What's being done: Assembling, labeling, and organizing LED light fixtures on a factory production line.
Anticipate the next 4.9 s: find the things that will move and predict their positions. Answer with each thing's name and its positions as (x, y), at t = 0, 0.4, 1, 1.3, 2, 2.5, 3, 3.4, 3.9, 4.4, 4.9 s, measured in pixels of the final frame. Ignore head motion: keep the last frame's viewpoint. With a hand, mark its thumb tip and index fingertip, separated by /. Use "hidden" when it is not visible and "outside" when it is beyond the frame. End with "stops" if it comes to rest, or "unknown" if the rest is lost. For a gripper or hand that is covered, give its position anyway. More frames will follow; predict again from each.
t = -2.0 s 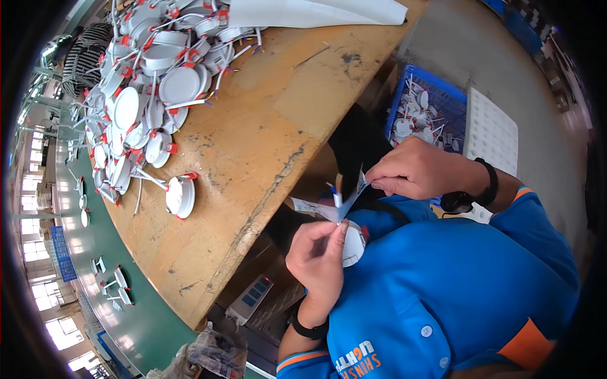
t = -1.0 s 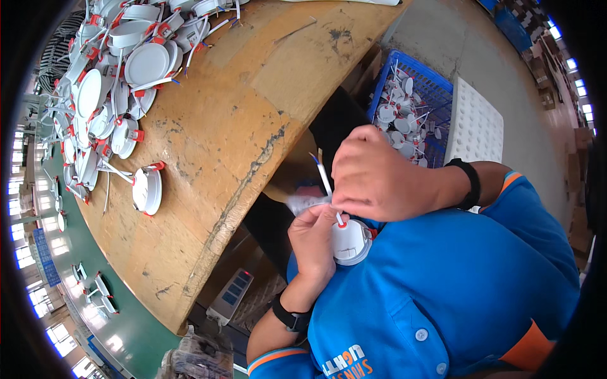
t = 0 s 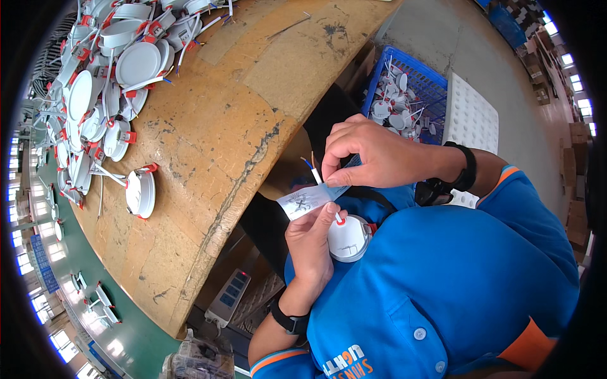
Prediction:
white round LED downlight with red clips and cable: (348, 238) (347, 238) (345, 239) (349, 239) (361, 232) (315, 225) (314, 225) (313, 238) (310, 237) (303, 241) (302, 243)
silver printed adhesive label: (318, 197) (317, 198) (324, 197) (331, 201) (351, 197) (265, 197) (267, 187) (263, 203) (266, 196) (257, 204) (257, 207)
right hand: (336, 184)/(335, 180) (335, 186)/(335, 179) (327, 159)/(320, 145) (329, 185)/(319, 181) (332, 158)/(331, 156) (331, 240)/(341, 222) (308, 249)/(320, 213) (298, 253)/(318, 228) (302, 218)/(303, 208) (283, 200)/(285, 199) (280, 197)/(284, 197)

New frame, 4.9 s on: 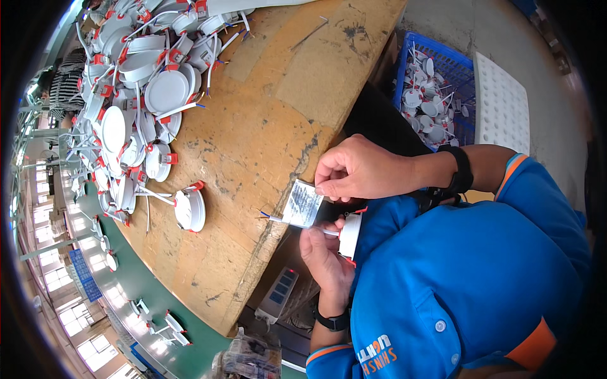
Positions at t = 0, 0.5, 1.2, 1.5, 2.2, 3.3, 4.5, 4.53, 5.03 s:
white round LED downlight with red clips and cable: (351, 236) (347, 237) (346, 239) (345, 239) (344, 240) (340, 242) (328, 257) (327, 258) (342, 249)
silver printed adhesive label: (303, 205) (301, 205) (300, 207) (300, 207) (300, 208) (298, 211) (267, 228) (263, 229) (290, 220)
left hand: (308, 230)/(317, 218) (306, 232)/(316, 220) (305, 233)/(316, 221) (304, 233)/(316, 223) (301, 234)/(315, 223) (298, 237)/(312, 228) (274, 248)/(291, 237) (268, 249)/(286, 239) (287, 244)/(308, 233)
right hand: (322, 191)/(327, 191) (322, 192)/(325, 190) (323, 194)/(325, 191) (323, 194)/(325, 192) (325, 197)/(325, 194) (322, 200)/(324, 197) (330, 195)/(328, 190) (332, 193)/(329, 187) (321, 219)/(314, 205)

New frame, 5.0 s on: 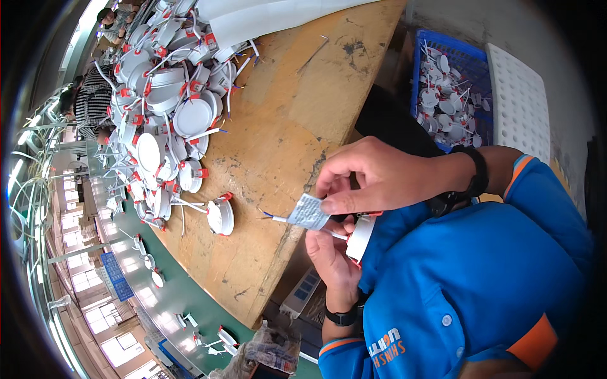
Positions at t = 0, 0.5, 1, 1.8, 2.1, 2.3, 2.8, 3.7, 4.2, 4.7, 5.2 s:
white round LED downlight with red clips and cable: (360, 238) (341, 234) (245, 236) (232, 263) (245, 250) (244, 240) (240, 193) (264, 171) (264, 172) (266, 168) (266, 168)
silver printed adhesive label: (309, 212) (296, 214) (249, 193) (206, 241) (211, 229) (202, 211) (286, 182) (321, 209) (320, 216) (322, 213) (324, 209)
left hand: (309, 234)/(330, 224) (303, 235)/(313, 232) (286, 214)/(275, 227) (267, 232)/(232, 176) (263, 209)/(260, 172) (274, 204)/(262, 180) (304, 215)/(319, 196) (313, 238)/(326, 234) (317, 237)/(327, 237) (318, 235)/(327, 239) (321, 232)/(329, 236)
right hand: (331, 208)/(328, 197) (353, 176)/(354, 172) (253, 233)/(233, 212) (225, 237)/(226, 233) (228, 230)/(229, 222) (217, 213)/(219, 204) (315, 206)/(311, 193) (300, 193)/(301, 188) (301, 212)/(305, 207) (303, 212)/(312, 208) (304, 208)/(313, 204)

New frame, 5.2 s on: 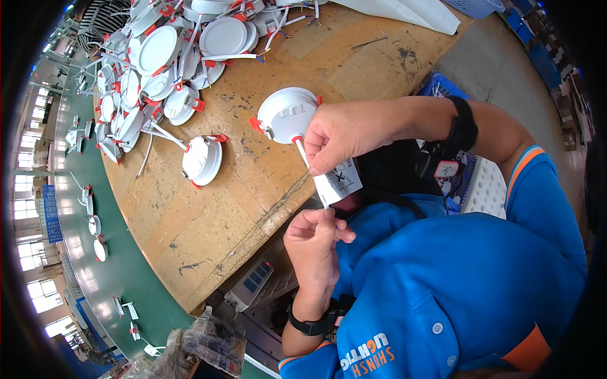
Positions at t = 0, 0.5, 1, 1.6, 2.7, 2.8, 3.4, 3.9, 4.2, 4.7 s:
white round LED downlight with red clips and cable: (287, 116) (286, 116) (287, 115) (274, 122) (279, 112) (278, 112) (276, 111) (297, 106) (306, 98) (289, 98)
silver printed adhesive label: (338, 182) (338, 182) (332, 184) (323, 189) (321, 178) (321, 178) (322, 174) (342, 172) (345, 168) (341, 158)
left hand: (326, 207)/(332, 214) (326, 207)/(333, 213) (318, 210)/(329, 213) (309, 216)/(321, 217) (301, 212)/(314, 214) (301, 212)/(314, 213) (307, 208)/(319, 208) (329, 201)/(336, 199) (331, 195)/(333, 189) (316, 189)/(330, 185)
right hand: (318, 173)/(324, 173) (316, 173)/(326, 175) (316, 173)/(322, 173) (323, 154)/(330, 151) (339, 179)/(336, 183) (339, 179)/(336, 183) (344, 175)/(338, 185) (358, 181)/(352, 184) (363, 192)/(359, 189) (360, 192)/(356, 192)

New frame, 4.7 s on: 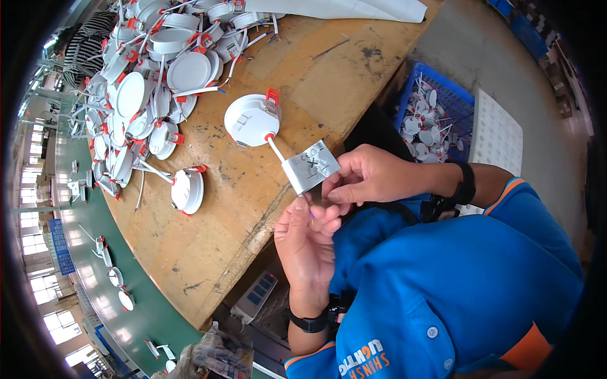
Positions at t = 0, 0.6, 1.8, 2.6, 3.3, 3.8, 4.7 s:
white round LED downlight with red clips and cable: (252, 120) (192, 156) (302, 125) (280, 112) (275, 110) (272, 109) (267, 109)
silver printed adhesive label: (311, 167) (202, 190) (294, 198) (273, 174) (255, 174) (252, 176) (251, 178)
left hand: (292, 201)/(304, 195) (205, 210)/(203, 212) (278, 222)/(289, 221) (285, 209)/(273, 202) (269, 204)/(270, 201) (264, 208)/(268, 201) (264, 209)/(269, 201)
right hand: (335, 197)/(334, 197) (346, 161)/(347, 159) (321, 171)/(312, 165) (298, 158)/(297, 154) (288, 158)/(286, 154) (284, 164)/(286, 155) (280, 163)/(282, 158)

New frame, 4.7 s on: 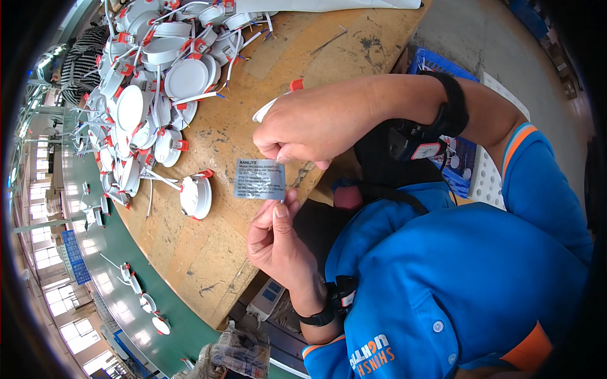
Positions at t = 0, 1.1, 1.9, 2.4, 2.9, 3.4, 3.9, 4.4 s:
white round LED downlight with red clips and cable: (269, 107) (239, 143) (270, 131) (278, 120) (268, 103) (275, 109) (292, 103) (299, 101)
silver printed adhesive label: (260, 179) (271, 171) (334, 162) (348, 147) (338, 155) (338, 159) (338, 169) (348, 165)
left hand: (275, 209)/(280, 200) (284, 218)/(282, 209) (346, 196)/(346, 190) (357, 184)/(357, 184) (342, 202)/(352, 191) (336, 199)/(345, 194) (331, 196)/(348, 187) (338, 194)/(359, 188)
right hand: (288, 161)/(289, 156) (273, 141)/(258, 130) (330, 149)/(343, 146) (322, 103)/(315, 86) (289, 110)/(284, 91) (297, 116)/(289, 97) (327, 115)/(313, 93) (351, 149)/(337, 144)

